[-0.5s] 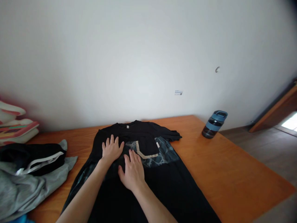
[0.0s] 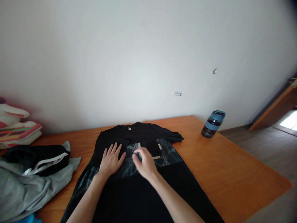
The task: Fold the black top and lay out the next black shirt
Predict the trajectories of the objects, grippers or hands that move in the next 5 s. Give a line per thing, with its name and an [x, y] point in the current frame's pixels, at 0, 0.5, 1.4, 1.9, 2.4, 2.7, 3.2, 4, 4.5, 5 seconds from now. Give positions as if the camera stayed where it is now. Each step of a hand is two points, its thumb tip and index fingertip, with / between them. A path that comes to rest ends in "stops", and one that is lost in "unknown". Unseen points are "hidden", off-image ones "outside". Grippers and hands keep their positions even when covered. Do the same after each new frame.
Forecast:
black top with marbled band and chest pocket: [137, 173] [138, 173] [135, 173] [136, 173] [133, 167] [134, 167] [134, 169] [132, 179] stops
left hand: [123, 153]/[120, 145] [124, 153]/[121, 145] [131, 142]/[127, 139] [136, 142]/[136, 135] [147, 123]/[146, 123] [148, 124]/[147, 125] [150, 140]/[153, 135] [125, 163]/[127, 152] [121, 151]/[124, 145] [126, 155]/[129, 153]
right hand: [135, 155]/[134, 152] [175, 134]/[178, 136] [154, 150]/[150, 143] [157, 152]/[148, 147] [159, 150]/[150, 143] [155, 151]/[150, 145] [150, 149]/[147, 152] [134, 163]/[133, 153] [144, 150]/[141, 149] [148, 154]/[146, 150]

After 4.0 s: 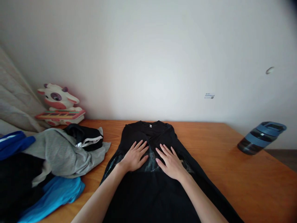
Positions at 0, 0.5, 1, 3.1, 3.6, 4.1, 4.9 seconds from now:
black top with marbled band and chest pocket: [153, 173] [152, 174] [152, 173] [153, 174] [152, 184] [151, 197] [151, 175]
left hand: [148, 157]/[150, 147] [145, 144]/[147, 140] [149, 149]/[151, 148] [91, 168]/[96, 166] [103, 202]/[107, 188] unknown
right hand: [156, 159]/[155, 148] [167, 149]/[163, 147] [170, 154]/[168, 149] [218, 177]/[205, 168] [203, 185]/[196, 174] [240, 204]/[228, 190] [193, 154]/[199, 162]

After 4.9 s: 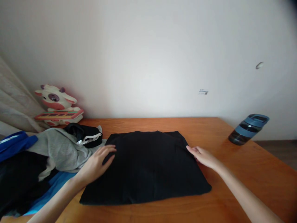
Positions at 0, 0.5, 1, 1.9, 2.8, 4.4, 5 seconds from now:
black top with marbled band and chest pocket: [148, 166] [145, 168] [148, 170] [146, 171] [161, 165] [148, 178] [148, 174]
left hand: [113, 157]/[116, 150] [113, 202]/[123, 180] [130, 187]/[134, 165] [127, 166]/[130, 152] unknown
right hand: [186, 146]/[192, 154] [187, 176]/[187, 166] [167, 181]/[167, 163] [166, 152]/[170, 142] [181, 170]/[180, 159] [180, 194]/[176, 171] [181, 187]/[177, 169]

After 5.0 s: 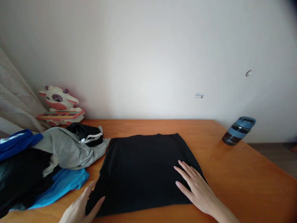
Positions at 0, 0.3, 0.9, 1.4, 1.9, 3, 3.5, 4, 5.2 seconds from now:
black top with marbled band and chest pocket: [148, 172] [165, 164] [203, 156] [221, 166] [203, 152] [218, 159] [232, 150] [228, 152] [222, 161]
left hand: [101, 197]/[97, 181] [122, 180]/[120, 168] [150, 156]/[147, 148] [165, 163]/[163, 155] [159, 167]/[164, 154] [172, 162]/[174, 154] [188, 143]/[187, 140] [190, 189]/[198, 180] [74, 174]/[76, 166]
right hand: [178, 183]/[174, 167] [192, 180]/[188, 165] [217, 183]/[214, 169] [224, 207]/[213, 184] [219, 177]/[204, 164] [210, 198]/[205, 177] [202, 160]/[204, 153] [205, 165]/[207, 156] [168, 156]/[167, 150]

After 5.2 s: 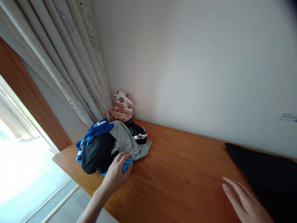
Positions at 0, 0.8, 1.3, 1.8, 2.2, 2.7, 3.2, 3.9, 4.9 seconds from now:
black T-shirt with red logo and white trim: [137, 132] [151, 116] [180, 164] [179, 162] [177, 160] [184, 160] [176, 171] [176, 178] [176, 183]
left hand: [132, 162]/[132, 156] [166, 119]/[164, 120] [203, 202]/[202, 193] [179, 184]/[190, 176] [199, 196]/[203, 198] [162, 128]/[163, 130] [146, 147]/[146, 144] [167, 196]/[162, 190] [165, 183]/[175, 176]
right hand: [227, 190]/[222, 180] [204, 175]/[199, 173] [215, 172]/[217, 168] unknown

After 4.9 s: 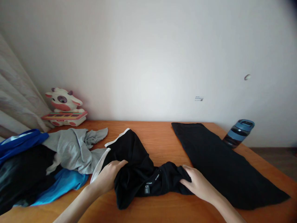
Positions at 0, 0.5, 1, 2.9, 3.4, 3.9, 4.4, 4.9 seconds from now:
black T-shirt with red logo and white trim: [139, 170] [154, 179] [147, 160] [148, 177] [149, 174] [148, 168] [145, 165] [148, 165]
left hand: [119, 176]/[129, 165] [109, 158]/[117, 153] [123, 121]/[119, 116] [92, 203]/[83, 206] [96, 188]/[90, 190] [114, 137]/[109, 140] [109, 132]/[107, 134] [140, 143]/[143, 140]
right hand: [182, 178]/[177, 174] [209, 153]/[209, 154] [172, 128]/[175, 121] [202, 194]/[205, 197] [203, 190]/[203, 187] [176, 140]/[182, 138] [191, 132]/[194, 131] [145, 135]/[145, 135]

